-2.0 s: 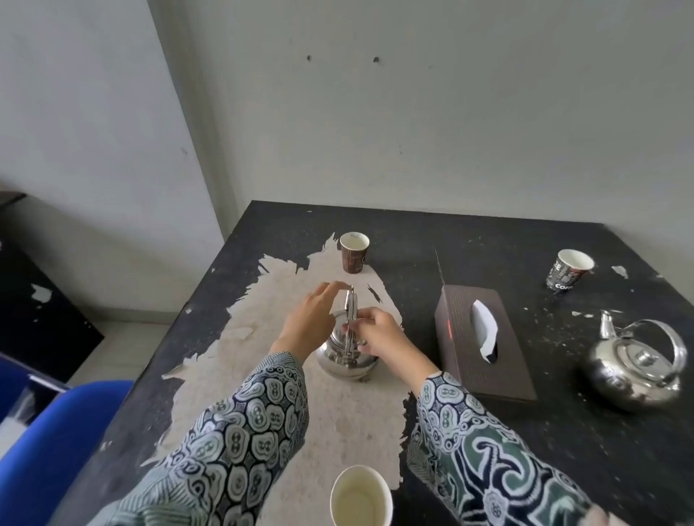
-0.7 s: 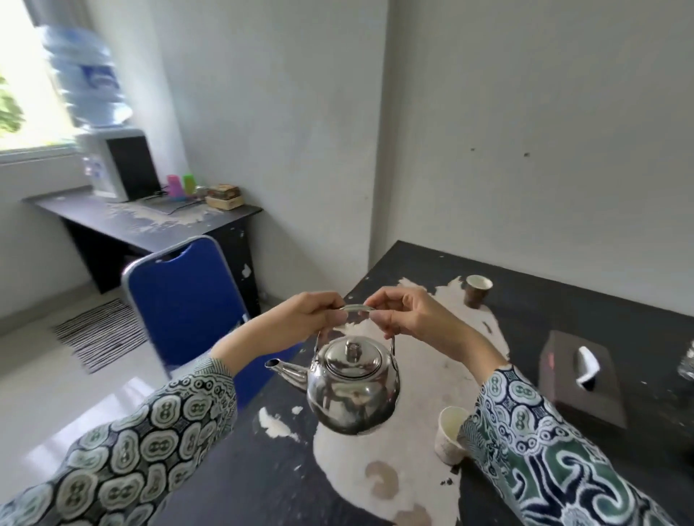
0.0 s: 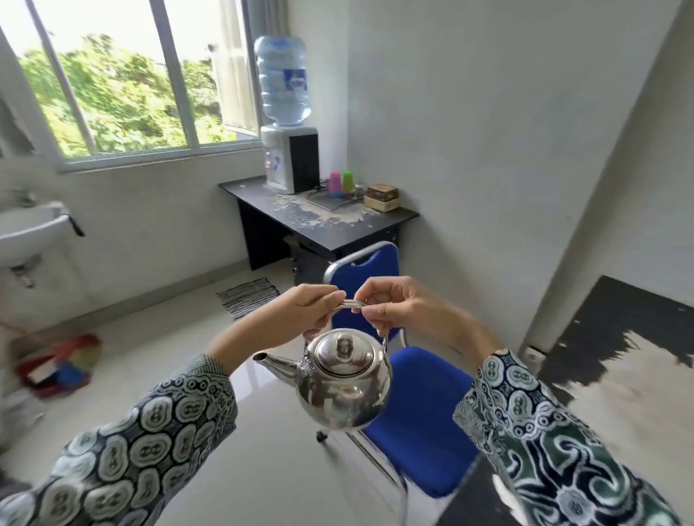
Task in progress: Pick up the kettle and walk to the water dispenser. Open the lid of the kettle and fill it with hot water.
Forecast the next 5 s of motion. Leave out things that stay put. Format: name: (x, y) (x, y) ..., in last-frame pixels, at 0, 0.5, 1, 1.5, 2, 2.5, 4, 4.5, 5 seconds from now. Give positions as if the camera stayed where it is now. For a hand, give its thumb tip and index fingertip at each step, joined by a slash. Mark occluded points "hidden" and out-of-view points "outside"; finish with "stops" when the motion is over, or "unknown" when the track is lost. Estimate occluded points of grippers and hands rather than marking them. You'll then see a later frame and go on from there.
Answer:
steel kettle: (344, 381) (229, 300) (214, 217) (214, 188) (225, 175) (242, 176) (251, 182) stops
round steel kettle lid: (344, 351) (222, 277) (208, 201) (209, 174) (222, 164) (240, 167) (252, 175) stops
left hand: (342, 297)/(331, 322) (227, 242)/(215, 263) (213, 187)/(209, 201) (213, 171)/(207, 172) (222, 164)/(224, 163) (239, 169)/(242, 168) (252, 181)/(261, 175) stops
right hand: (361, 315)/(355, 313) (234, 254)/(232, 253) (217, 195)/(216, 195) (218, 171)/(215, 170) (232, 165)/(230, 162) (248, 171)/(245, 168) (252, 178)/(257, 181) stops

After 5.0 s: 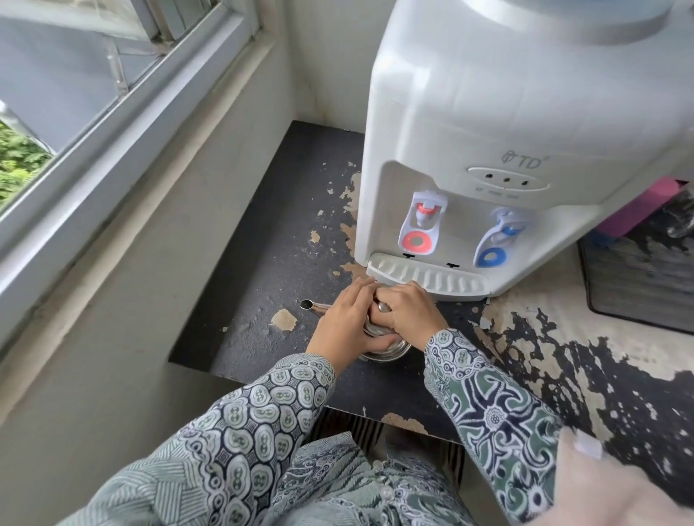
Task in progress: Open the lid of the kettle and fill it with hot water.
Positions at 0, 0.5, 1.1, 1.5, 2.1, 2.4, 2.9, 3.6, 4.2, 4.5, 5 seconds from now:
steel kettle: (380, 332) (379, 331) (381, 324) (381, 324) (379, 324) (399, 300) (414, 275) stops
round steel kettle lid: (382, 312) (383, 311) (444, 295) (445, 339) (444, 332) stops
left hand: (399, 337)/(378, 283) (397, 336)/(378, 284) (401, 341)/(377, 274) (399, 342)/(376, 277) (377, 372)/(362, 279) (399, 345)/(380, 259) (419, 300)/(392, 246) (419, 298)/(385, 254) (420, 296)/(390, 246) (419, 295)/(387, 247) (419, 295)/(386, 251)
right hand: (372, 309)/(384, 314) (372, 305)/(388, 315) (443, 285)/(455, 306) (439, 342)/(451, 338) (412, 317)/(412, 300) (439, 290)/(435, 275) (446, 260)/(442, 252) (423, 250)/(427, 262) (431, 271)/(439, 251) stops

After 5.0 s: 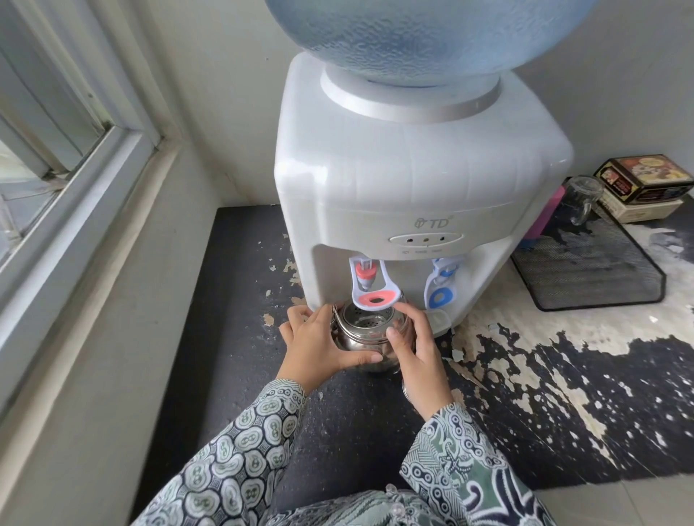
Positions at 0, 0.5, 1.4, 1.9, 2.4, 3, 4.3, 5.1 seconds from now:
steel kettle: (370, 335) (370, 336) (371, 336) (374, 337) (373, 336) (373, 338) (370, 341) (349, 394)
left hand: (385, 361)/(341, 320) (385, 361)/(341, 320) (385, 361)/(340, 324) (385, 363)/(341, 324) (385, 362)/(343, 321) (384, 362)/(340, 324) (387, 388)/(349, 316) (373, 445)/(326, 386)
right hand: (387, 332)/(390, 307) (387, 332)/(390, 307) (387, 333)/(390, 310) (418, 299)/(412, 290) (392, 276)/(400, 307) (387, 283)/(397, 312) (387, 345)/(402, 302) (370, 411)/(369, 368)

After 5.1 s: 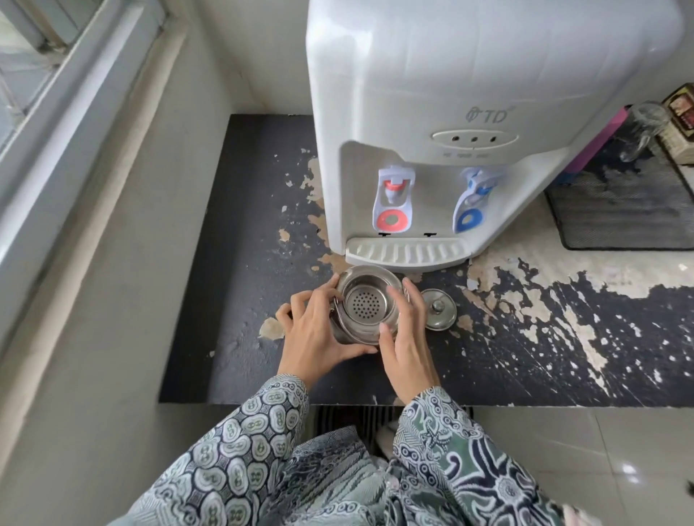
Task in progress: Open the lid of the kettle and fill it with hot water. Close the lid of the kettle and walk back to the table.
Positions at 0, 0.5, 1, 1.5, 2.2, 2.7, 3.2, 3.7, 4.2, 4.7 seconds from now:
steel kettle: (364, 307) (367, 307) (366, 308) (361, 311) (362, 315) (368, 316) (369, 317) (395, 324) outside outside
round steel kettle lid: (437, 309) (432, 309) (406, 270) (364, 299) (362, 305) (365, 299) (369, 307) (407, 312) outside outside
left hand: (384, 353)/(342, 299) (380, 356)/(344, 282) (376, 354)/(340, 279) (379, 354)/(343, 280) (372, 356)/(343, 289) (379, 317)/(348, 290) (354, 284)/(359, 293) (394, 250)/(381, 291) outside outside
right hand: (383, 324)/(387, 284) (429, 310)/(439, 293) (407, 278)/(407, 261) (369, 311)/(362, 291) (359, 307)/(353, 291) (381, 277)/(361, 287) (386, 286)/(379, 281) (416, 286)/(429, 306) outside outside

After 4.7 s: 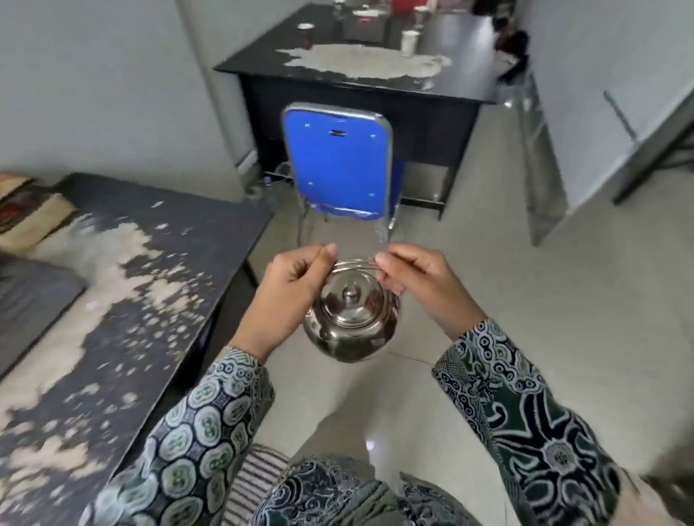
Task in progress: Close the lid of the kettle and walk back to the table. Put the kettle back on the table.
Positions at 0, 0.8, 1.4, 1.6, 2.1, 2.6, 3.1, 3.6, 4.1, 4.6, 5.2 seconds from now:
steel kettle: (351, 314) (492, 127) (497, 76) (479, 70) (449, 39) (425, 14) outside (373, 44) (358, 48) (359, 41) (360, 42)
round steel kettle lid: (351, 296) (499, 108) (500, 63) (482, 58) (449, 29) (425, 6) outside (372, 37) (358, 41) (359, 33) (359, 33)
left hand: (336, 246)/(321, 287) (512, 66)/(497, 80) (503, 29)/(495, 43) (486, 24)/(480, 37) outside/(450, 2) (438, 1)/outside outside (383, 37)/(370, 23) (369, 42)/(357, 29) (372, 33)/(358, 24) outside
right hand: (376, 258)/(375, 281) (529, 83)/(528, 89) (525, 43)/(518, 43) (503, 37)/(495, 36) (465, 6)/(458, 7) outside outside (381, 15)/(375, 18) (373, 28)/(361, 27) (378, 22)/(371, 27) outside

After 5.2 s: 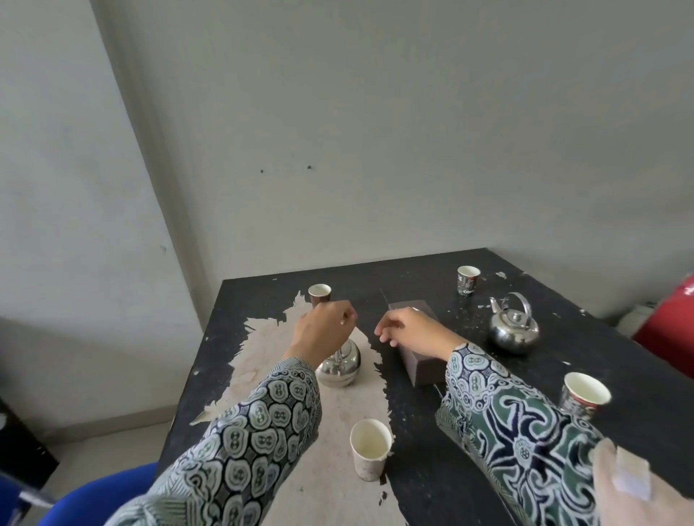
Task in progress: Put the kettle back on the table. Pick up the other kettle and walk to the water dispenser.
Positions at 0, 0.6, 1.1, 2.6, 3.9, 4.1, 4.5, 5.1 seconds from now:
steel kettle: (513, 330) (513, 330) (518, 331) (383, 439) hidden hidden hidden outside
left hand: (349, 314)/(354, 317) (484, 300)/(482, 304) (520, 336)/(510, 315) (366, 394)/(361, 382) unknown
right hand: (389, 330)/(379, 341) (524, 305)/(516, 309) (537, 311)/(535, 304) (410, 390)/(395, 393) unknown

